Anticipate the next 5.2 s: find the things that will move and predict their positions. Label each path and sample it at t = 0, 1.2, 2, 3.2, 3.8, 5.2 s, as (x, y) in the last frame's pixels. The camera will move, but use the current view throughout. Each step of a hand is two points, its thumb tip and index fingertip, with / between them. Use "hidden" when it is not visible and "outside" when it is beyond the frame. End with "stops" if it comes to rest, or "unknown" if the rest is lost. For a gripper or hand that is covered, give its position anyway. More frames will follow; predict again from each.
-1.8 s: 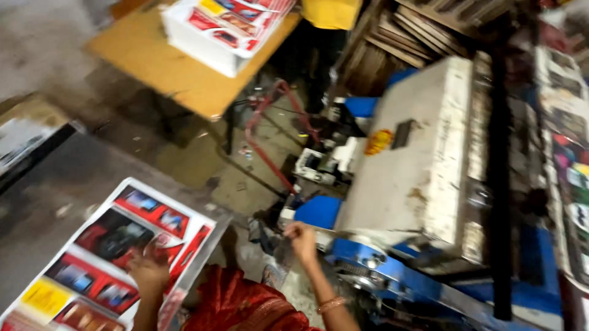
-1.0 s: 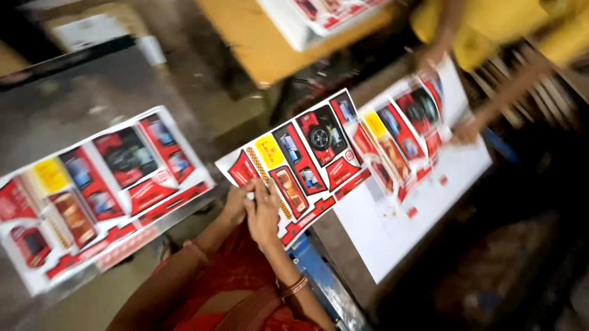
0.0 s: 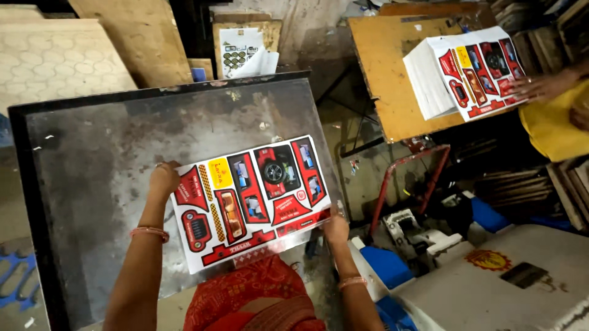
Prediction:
red toy car sticker sheet: (250, 200) (268, 203) hidden hidden hidden hidden
red toy car sticker sheet: hidden (558, 298) (250, 205) (311, 206) (311, 206) hidden
red toy car sticker sheet: (480, 72) (480, 72) (480, 72) hidden (489, 258) (251, 201)
left hand: (177, 172)/(180, 165) (389, 253)/(391, 244) (178, 192)/(173, 187) (337, 228)/(342, 216) (378, 250)/(380, 244) (183, 164)/(182, 156)
right hand: (322, 224)/(333, 206) (513, 302)/(514, 306) (296, 231)/(301, 213) (453, 322)/(442, 320) (426, 254)/(449, 258) (317, 230)/(334, 202)

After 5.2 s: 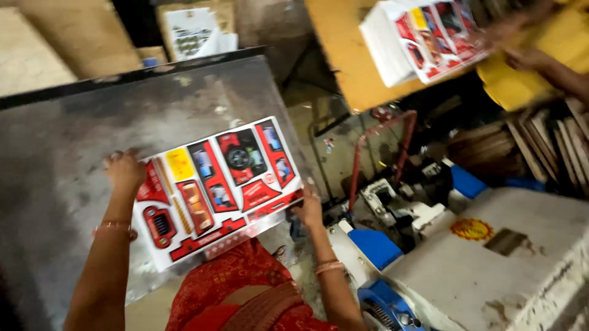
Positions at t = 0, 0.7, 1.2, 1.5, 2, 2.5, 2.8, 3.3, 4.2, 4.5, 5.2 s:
red toy car sticker sheet: (219, 191) (267, 170) (267, 170) (267, 170) hidden hidden hidden hidden hidden hidden hidden
red toy car sticker sheet: hidden hidden (367, 173) (242, 162) (204, 190) (208, 185) (189, 162) (189, 162) hidden hidden hidden
red toy car sticker sheet: (437, 35) (437, 35) (437, 35) (437, 35) (437, 35) (437, 35) (437, 35) (437, 35) (194, 182) (200, 184) (179, 173)
left hand: (141, 162)/(139, 153) (327, 199)/(328, 192) (328, 190)/(328, 189) (183, 168)/(176, 167) (112, 173)/(95, 154) (134, 161)/(128, 149) (268, 188)/(265, 173) (335, 207)/(338, 198) (116, 186)/(116, 187) (113, 167)/(104, 149) (253, 180)/(250, 164)
right hand: (293, 212)/(306, 182) outside/(552, 327) (344, 205)/(363, 192) (287, 201)/(288, 187) (278, 216)/(288, 173) (286, 206)/(299, 183) (332, 237)/(333, 231) (525, 279)/(518, 271) (252, 206)/(256, 187) (272, 208)/(283, 168) (321, 232)/(322, 223)

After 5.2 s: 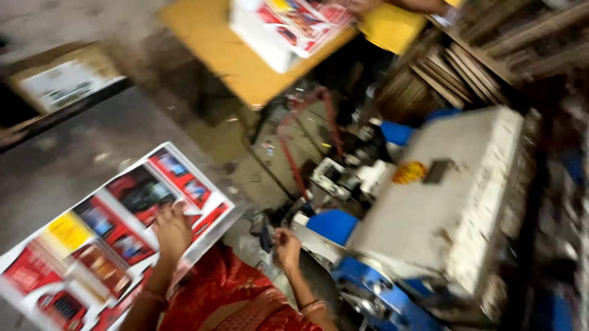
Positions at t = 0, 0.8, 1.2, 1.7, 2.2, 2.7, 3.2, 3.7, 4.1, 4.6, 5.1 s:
red toy car sticker sheet: hidden (389, 163) (191, 199) (91, 254) (110, 249) (152, 217) (152, 217) (152, 217) hidden hidden hidden
red toy car sticker sheet: (299, 18) (299, 18) (299, 18) hidden hidden hidden (406, 169) (162, 202) (98, 243) (117, 242) (91, 232)
left hand: (188, 217)/(179, 203) (284, 214)/(285, 207) (118, 240)/(118, 232) (7, 275)/outside (31, 246)/(20, 238) (236, 204)/(236, 191) (271, 214)/(271, 206) (85, 232)/(81, 241) outside (15, 257)/(12, 247) (188, 220)/(188, 210)
right hand: (280, 237)/(278, 229) (337, 190)/(353, 184) (220, 223)/(217, 210) (205, 236)/(201, 195) (221, 228)/(222, 200) (381, 235)/(372, 237) (366, 188)/(378, 188) (209, 220)/(205, 206) (186, 240)/(178, 205) (213, 223)/(213, 195) (158, 224)/(153, 209)

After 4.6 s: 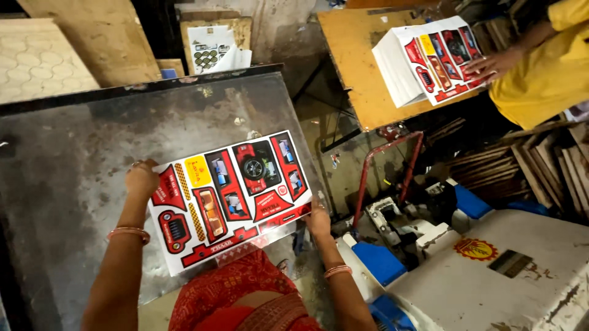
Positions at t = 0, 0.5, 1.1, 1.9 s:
red toy car sticker sheet: (235, 200) (245, 190) stops
left hand: (154, 172)/(154, 163) (306, 212)/(305, 202) (290, 263)/(296, 258) (347, 258)/(339, 251)
right hand: (303, 218)/(314, 195) (296, 209)/(296, 194) (334, 249)/(337, 235) (359, 229)/(331, 228)

